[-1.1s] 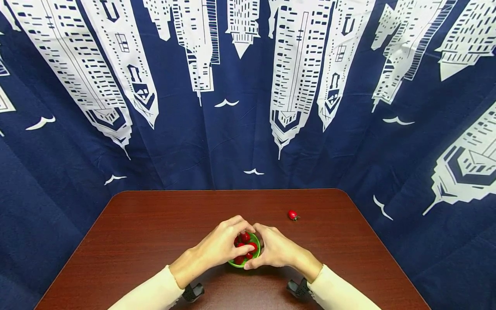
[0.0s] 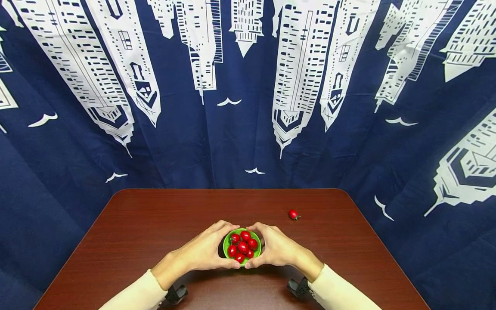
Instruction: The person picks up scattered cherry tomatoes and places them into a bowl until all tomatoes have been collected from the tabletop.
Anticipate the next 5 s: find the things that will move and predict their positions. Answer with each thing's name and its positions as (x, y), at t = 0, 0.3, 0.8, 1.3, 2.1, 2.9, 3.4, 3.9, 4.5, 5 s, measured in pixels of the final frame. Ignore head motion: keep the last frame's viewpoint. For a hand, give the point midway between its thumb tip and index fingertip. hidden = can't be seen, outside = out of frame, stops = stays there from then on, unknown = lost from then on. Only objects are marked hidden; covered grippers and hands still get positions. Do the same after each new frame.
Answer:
right hand: (251, 248) (251, 248) (251, 248) (251, 248) (267, 233) (289, 216) (293, 216) (296, 216) stops

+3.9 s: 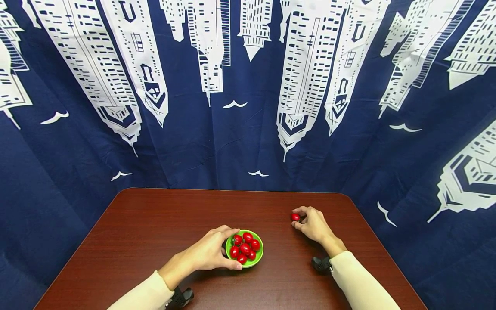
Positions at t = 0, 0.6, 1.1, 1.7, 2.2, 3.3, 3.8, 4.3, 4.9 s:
red cherry tomato: (296, 218) (298, 219) (297, 218) (286, 217) (277, 219) (257, 240) (253, 247) (250, 250) (248, 259)
right hand: (298, 218) (301, 220) (300, 220) (289, 219) (279, 221) (261, 241) (256, 249) stops

